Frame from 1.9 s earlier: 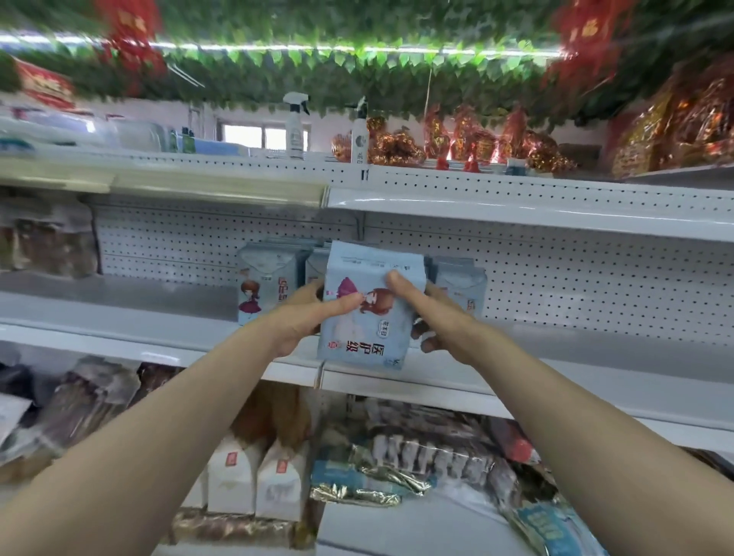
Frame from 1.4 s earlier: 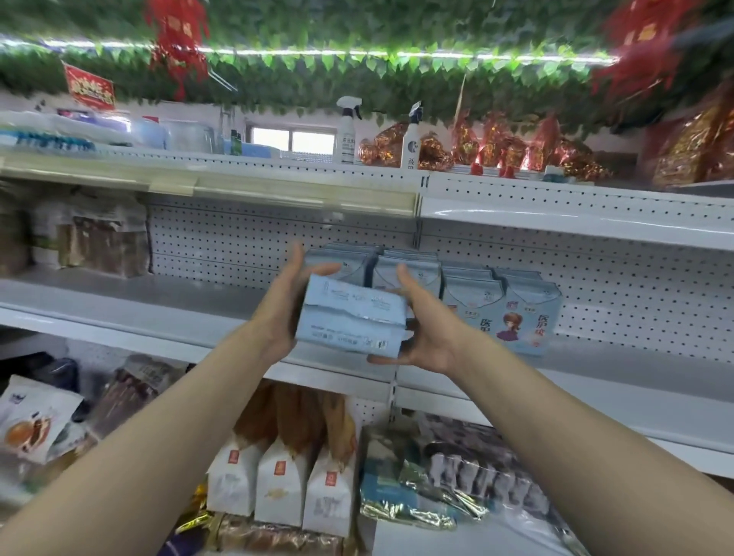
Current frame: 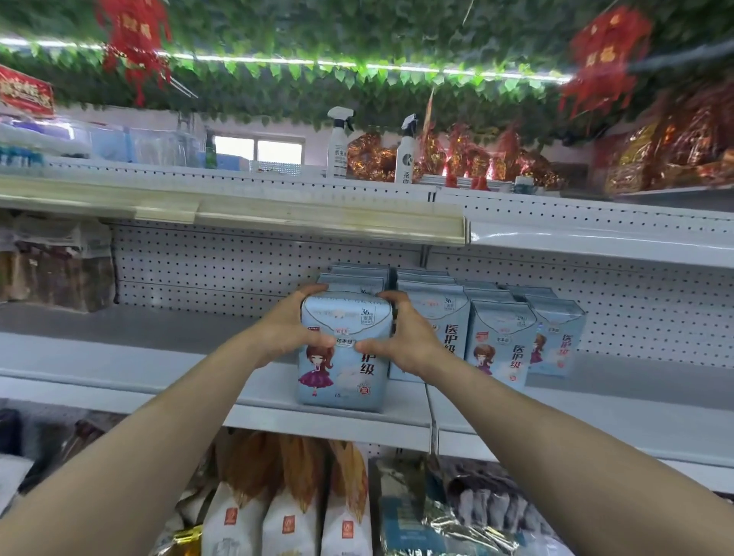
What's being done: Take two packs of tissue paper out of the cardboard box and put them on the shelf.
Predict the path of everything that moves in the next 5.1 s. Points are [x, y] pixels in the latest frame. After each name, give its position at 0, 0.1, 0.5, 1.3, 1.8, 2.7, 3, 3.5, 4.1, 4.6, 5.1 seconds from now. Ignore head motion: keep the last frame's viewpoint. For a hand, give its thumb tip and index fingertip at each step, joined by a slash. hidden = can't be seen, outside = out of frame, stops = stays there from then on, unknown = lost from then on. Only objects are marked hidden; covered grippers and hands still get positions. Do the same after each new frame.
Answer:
left hand: [334, 347]/[329, 290] [331, 346]/[327, 290] [330, 340]/[326, 288] [334, 343]/[319, 283] [424, 299]/[382, 277] outside outside outside outside outside outside
right hand: [353, 350]/[378, 298] [351, 348]/[375, 294] [352, 339]/[372, 291] [350, 340]/[373, 288] [464, 303]/[485, 276] outside outside outside outside outside outside

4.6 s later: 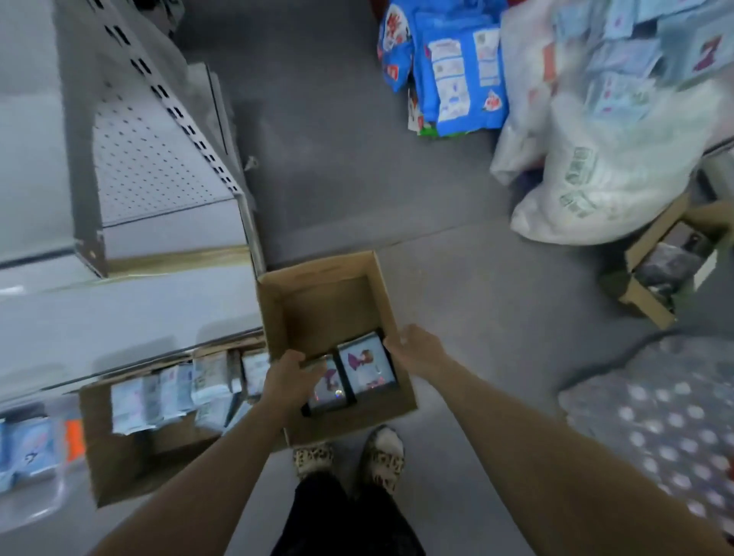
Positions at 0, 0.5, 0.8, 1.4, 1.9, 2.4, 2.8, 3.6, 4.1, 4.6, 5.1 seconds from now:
large blue tissue pack with cartoon girl: [367, 363] [367, 363] [363, 359] [358, 343] [361, 347] [362, 345] [363, 345] [369, 351] [331, 449] hidden hidden
small blue tissue pack with cartoon girl: [325, 384] [325, 384] [327, 372] [319, 350] [320, 347] [321, 345] [321, 344] [306, 346] [157, 465] hidden hidden
left hand: [326, 365]/[305, 364] [330, 362]/[318, 377] [323, 356]/[323, 362] [317, 335]/[306, 349] [320, 331]/[306, 343] [324, 338]/[314, 343] [323, 344]/[312, 346] [302, 348]/[298, 351] [110, 545]/[172, 457] unknown
right hand: [387, 338]/[397, 344] [351, 354]/[376, 355] [347, 351]/[378, 349] [352, 351]/[370, 350] [355, 357]/[373, 355] [359, 357]/[366, 356] [362, 354]/[367, 358] [369, 365]/[371, 368] [343, 550]/[350, 478] unknown

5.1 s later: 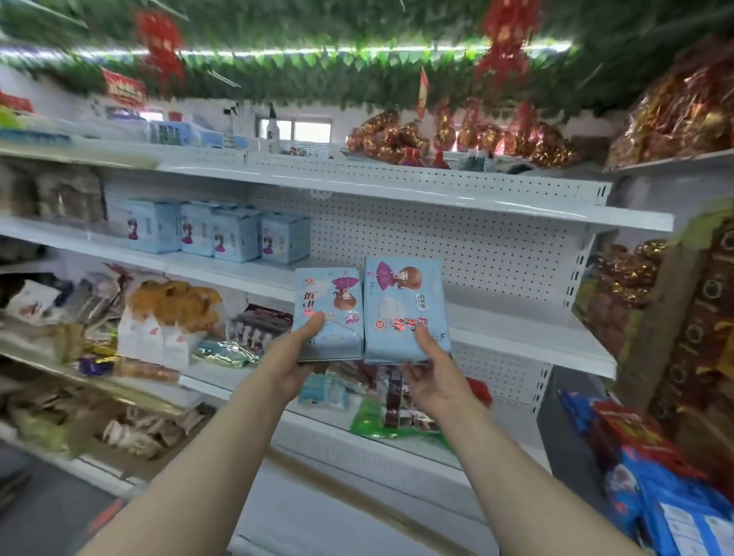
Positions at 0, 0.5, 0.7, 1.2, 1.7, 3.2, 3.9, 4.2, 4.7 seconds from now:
large blue tissue pack with cartoon girl: [406, 308] [332, 265] [327, 251] [334, 245] [302, 238] [193, 219] [189, 233] stops
small blue tissue pack with cartoon girl: [329, 313] [261, 273] [259, 253] [280, 262] stops
left hand: [328, 319]/[328, 325] [251, 275]/[258, 283] [251, 252]/[256, 262] [274, 248]/[267, 261] [258, 233]/[261, 253] [147, 194]/[176, 209] [155, 206]/[168, 217] [157, 221]/[172, 207] [161, 223]/[166, 198]
right hand: [412, 332]/[413, 333] [323, 277]/[332, 282] [316, 259]/[327, 266] [321, 250]/[330, 255] [282, 247]/[292, 251] [184, 225]/[203, 215] [188, 220]/[191, 228] [176, 226]/[212, 230] [178, 237]/[200, 219]

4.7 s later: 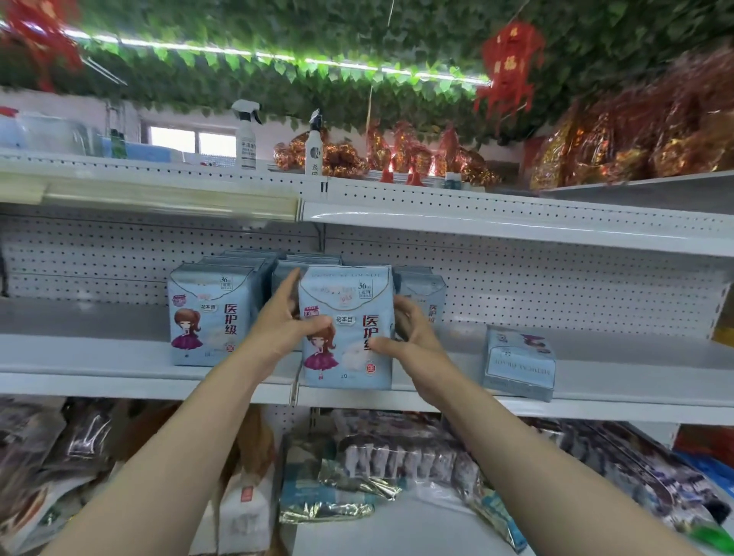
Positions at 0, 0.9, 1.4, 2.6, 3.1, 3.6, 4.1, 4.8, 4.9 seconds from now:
large blue tissue pack with cartoon girl: [346, 327] [298, 327] [300, 323] [296, 320] [285, 318] stops
small blue tissue pack with cartoon girl: [520, 362] [520, 362] [520, 362] [520, 362] [520, 362] [529, 360] [563, 373] [498, 329] [484, 324]
left hand: [330, 323]/[310, 271] [284, 312]/[274, 273] [285, 309]/[277, 270] [328, 290]/[304, 255] [494, 329]/[463, 323] [518, 356]/[514, 359] [539, 357]/[538, 347] [490, 312]/[468, 291] [476, 311]/[456, 286]
right hand: [369, 346]/[387, 303] [306, 351]/[331, 301] [307, 344]/[330, 298] [350, 330]/[367, 305] [524, 320]/[535, 320] [540, 362]/[538, 321] [575, 369]/[565, 353] [522, 343]/[509, 345] [507, 342]/[501, 333]

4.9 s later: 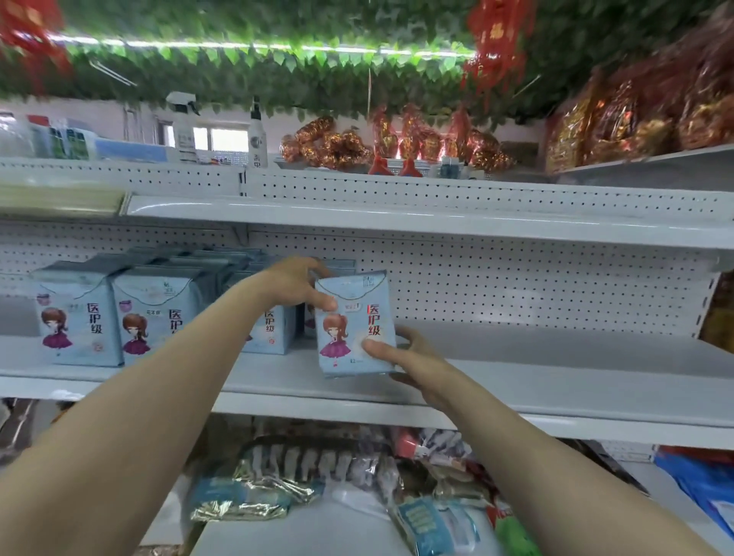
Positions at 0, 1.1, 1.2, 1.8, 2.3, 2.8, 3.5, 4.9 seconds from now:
small blue tissue pack with cartoon girl: [356, 323] [316, 319] [315, 318] [310, 312] [305, 312] [301, 311] [301, 311] [385, 363]
left hand: [338, 309]/[331, 282] [311, 312]/[308, 279] [310, 312]/[308, 278] [308, 314]/[304, 275] [309, 311]/[308, 277] [308, 309]/[307, 272] [310, 313]/[311, 270] outside/[710, 468]
right hand: [363, 345]/[385, 333] [322, 355]/[338, 338] [320, 353]/[337, 336] [317, 346]/[338, 329] [314, 343]/[340, 319] [319, 344]/[336, 323] [322, 345]/[337, 326] outside

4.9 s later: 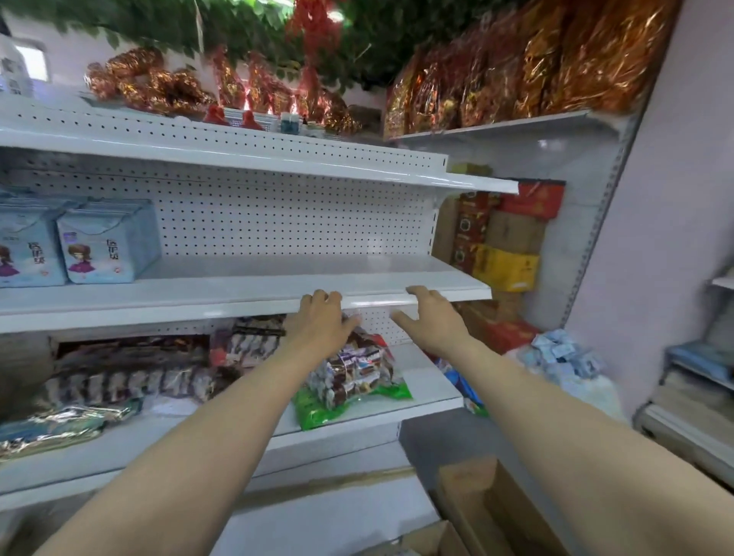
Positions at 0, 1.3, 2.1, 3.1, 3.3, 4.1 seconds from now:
pale blue tissue pack with pink print: hidden [390, 529] outside outside outside [357, 424]
pale tissue pack with green leaf print: hidden [420, 514] outside outside outside [401, 446]
left hand: [358, 313]/[337, 295] [392, 516]/[380, 531] outside outside outside [341, 418]/[336, 428]
right hand: [392, 311]/[410, 289] [435, 503]/[439, 509] [408, 555]/outside outside outside [406, 457]/[395, 456]

